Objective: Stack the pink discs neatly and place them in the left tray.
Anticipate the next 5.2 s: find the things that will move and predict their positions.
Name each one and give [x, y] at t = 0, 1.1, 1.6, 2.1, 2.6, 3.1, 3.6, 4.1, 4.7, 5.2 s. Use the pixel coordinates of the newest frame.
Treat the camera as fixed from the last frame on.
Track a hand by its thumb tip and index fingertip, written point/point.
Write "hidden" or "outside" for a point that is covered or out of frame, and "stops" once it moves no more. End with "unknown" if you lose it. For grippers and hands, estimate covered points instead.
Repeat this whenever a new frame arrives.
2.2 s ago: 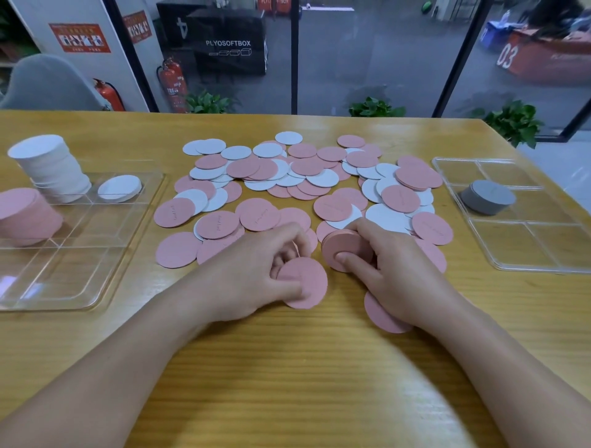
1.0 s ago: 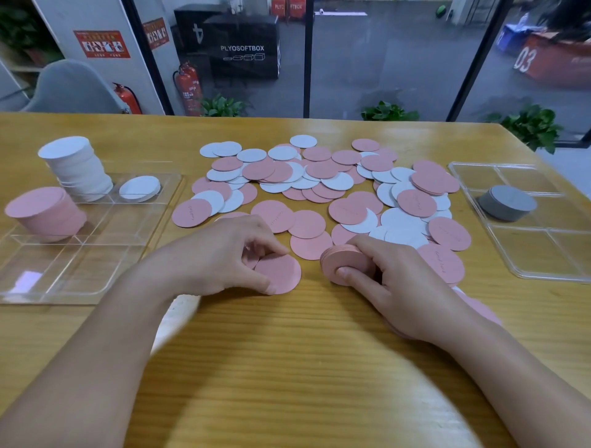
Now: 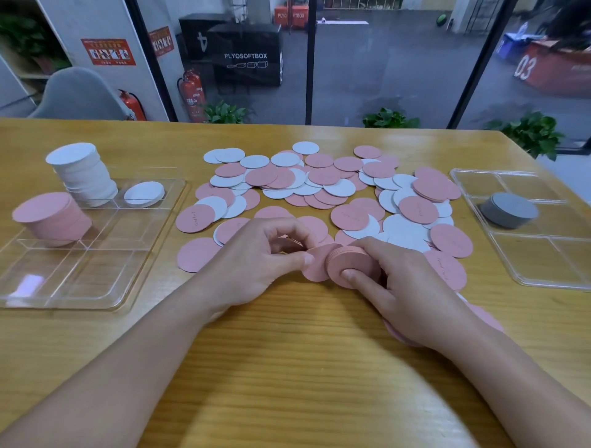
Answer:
pink disc: hidden [295, 247] [297, 246] [322, 264] hidden hidden hidden hidden hidden hidden
pink disc: [310, 229] [310, 229] [310, 229] [310, 229] [308, 242] [310, 248] [305, 242] [315, 255] hidden hidden
pink disc: [318, 245] [318, 245] [318, 245] [318, 245] [312, 263] [308, 269] [308, 269] [308, 269] [309, 262] [306, 257]
left hand: [306, 261]/[308, 254] [297, 253]/[293, 248] [292, 249]/[296, 225] [310, 253]/[333, 260] [308, 255]/[305, 262] [308, 257]/[305, 222] [291, 225]/[294, 239] [302, 247]/[314, 247] [317, 280]/[319, 250] [315, 274]/[309, 244]
right hand: [351, 275]/[354, 270] [343, 276]/[359, 278] [344, 277]/[350, 271] [341, 277]/[340, 263] [345, 274]/[354, 274] [344, 275]/[354, 276] [346, 276]/[354, 275] [348, 274]/[354, 257] [342, 278]/[360, 281] [342, 278]/[359, 281]

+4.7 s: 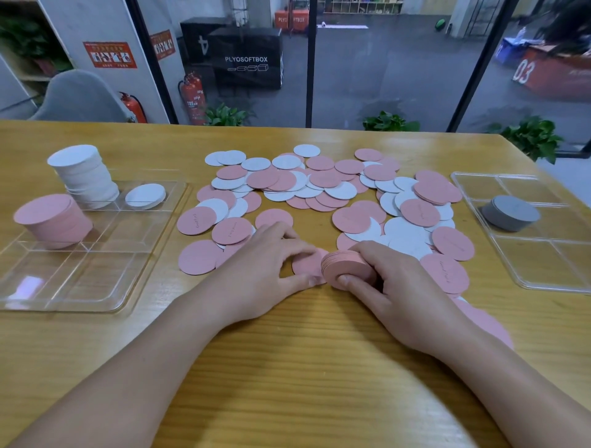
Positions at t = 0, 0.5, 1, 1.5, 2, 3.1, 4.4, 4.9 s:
stack of pink discs: [347, 269] [347, 269] [348, 270] [346, 270] [339, 268] [323, 372] stops
pink disc: [311, 264] [308, 260] [303, 253] [332, 260] hidden hidden hidden hidden
pink disc: [274, 221] [274, 221] [274, 221] [274, 221] [274, 221] [274, 221] [315, 235] [325, 236]
pink disc: [232, 231] [232, 231] [232, 231] [232, 231] [232, 231] [231, 235] [271, 243] [274, 246]
pink disc: [237, 258] [237, 258] [237, 258] [237, 258] [237, 258] [242, 261] [265, 277] [265, 277]
left hand: [318, 282]/[321, 252] [316, 277]/[311, 246] [296, 249]/[299, 227] [308, 267]/[332, 254] [327, 276]/[317, 280] [244, 243]/[239, 217] [277, 240]/[275, 221] [282, 250]/[261, 245]
right hand: [344, 281]/[362, 283] [344, 280]/[361, 283] [346, 281]/[365, 285] [341, 282]/[351, 278] [341, 282]/[346, 268] [334, 292]/[338, 292] [306, 245]/[323, 224] [342, 232]/[333, 235]

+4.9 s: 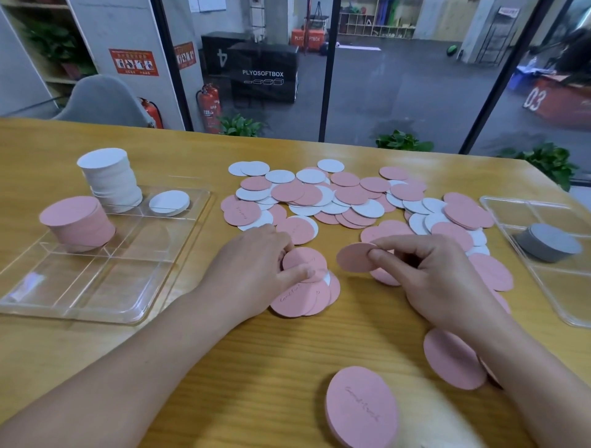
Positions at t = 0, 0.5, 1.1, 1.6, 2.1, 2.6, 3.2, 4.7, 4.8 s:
pink disc: [305, 264] [322, 270] hidden hidden hidden hidden hidden hidden hidden
pink disc: [294, 296] [294, 296] [296, 294] [316, 264] hidden hidden hidden hidden hidden
pink disc: [314, 297] [314, 297] [314, 297] [314, 297] [314, 297] [302, 286] [321, 262] hidden hidden
left hand: [313, 269]/[289, 262] [310, 249]/[309, 254] [295, 308]/[304, 279] [300, 249]/[303, 248] [308, 258]/[316, 259] [304, 291]/[305, 259] [307, 252]/[307, 256] [298, 241]/[288, 247] [296, 250]/[296, 232]
right hand: [379, 254]/[369, 256] [356, 272]/[360, 231] [355, 282]/[359, 282] [359, 271]/[364, 272] [356, 279]/[351, 276] [357, 279]/[355, 271] [356, 275]/[357, 264] [354, 282]/[357, 281] [354, 282]/[356, 280]

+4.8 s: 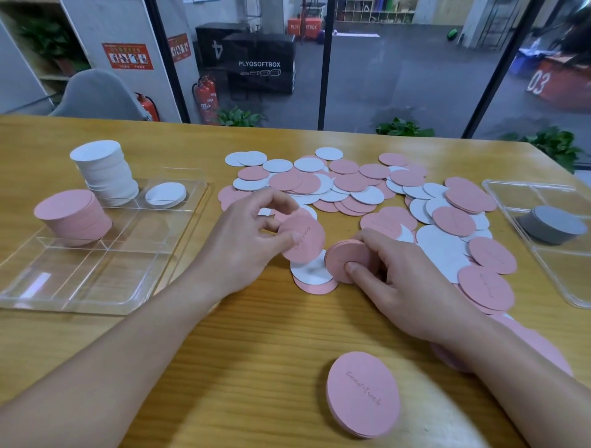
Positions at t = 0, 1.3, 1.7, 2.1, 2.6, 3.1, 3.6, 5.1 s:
pink disc: [317, 281] [312, 271] [308, 246] [313, 249] hidden hidden hidden hidden
pink disc: [293, 219] [293, 219] [293, 219] [296, 226] [300, 234] [303, 242] [301, 247] hidden
left hand: [294, 238]/[294, 219] [316, 280]/[311, 252] [298, 223]/[293, 239] [297, 239]/[305, 228] [299, 236]/[315, 236] [303, 251]/[293, 258] [311, 255]/[288, 235] [274, 199]/[266, 179]
right hand: [354, 268]/[356, 266] [354, 267]/[359, 264] [354, 265]/[353, 255] [354, 263]/[355, 250] [344, 272]/[339, 261] [345, 270]/[346, 264] [345, 270]/[345, 263] [342, 265]/[341, 254]

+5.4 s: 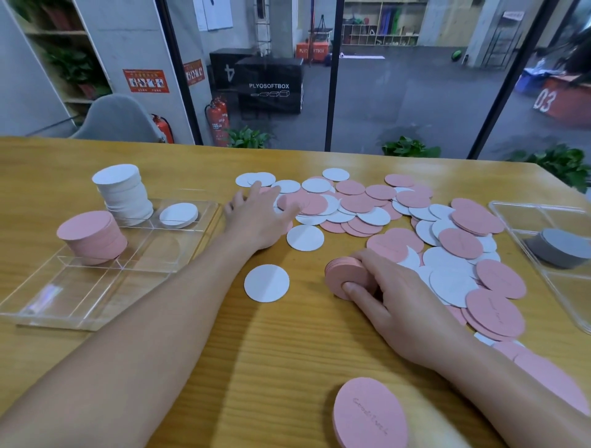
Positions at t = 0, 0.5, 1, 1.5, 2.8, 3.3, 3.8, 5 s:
white disc: [305, 237] [310, 282] [312, 294] stops
pink disc: [294, 201] [310, 237] [319, 262] [321, 246] hidden hidden hidden hidden
pink disc: [313, 204] [333, 236] [333, 245] hidden [330, 248] [323, 246] [317, 261] hidden
pink disc: hidden hidden hidden hidden hidden [336, 247] [336, 247] [325, 260]
left hand: [298, 202]/[281, 191] [314, 254]/[311, 226] [318, 279]/[322, 254] [305, 249]/[302, 258] [323, 263]/[311, 263] [306, 244]/[306, 242] [305, 254]/[311, 244] [317, 259]/[313, 270]
right hand: [350, 287]/[351, 280] [351, 289]/[352, 283] [354, 290]/[362, 290] [359, 284]/[364, 281] [354, 293]/[363, 293] [354, 292]/[360, 290] [355, 291]/[366, 293] [353, 290]/[370, 295]

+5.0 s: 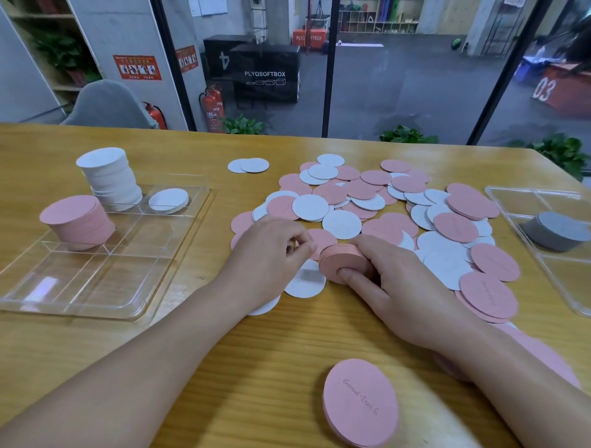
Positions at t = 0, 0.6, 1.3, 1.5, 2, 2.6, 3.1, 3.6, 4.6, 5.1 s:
stack of pink discs: [344, 262] [345, 262] [346, 262] [345, 261] [348, 256] [366, 388] [366, 396] stops
pink disc: hidden hidden [248, 245] [248, 245] [248, 245] [248, 245] [272, 256] [297, 266] [276, 255] [300, 247]
left hand: [309, 244]/[305, 254] [314, 240]/[308, 225] [306, 273]/[336, 272] [333, 265]/[331, 262] [330, 261]/[329, 262] [334, 380]/[347, 389] [279, 261]/[286, 258] [321, 269]/[312, 239] [290, 256]/[277, 250] [295, 226]/[289, 229]
right hand: [345, 273]/[363, 278] [345, 272]/[359, 276] [346, 272]/[350, 253] [344, 274]/[358, 270] [361, 267]/[361, 254] [402, 390]/[397, 394] [385, 292]/[387, 305] [335, 255]/[333, 257] [334, 262]/[359, 253] [338, 274]/[363, 250]

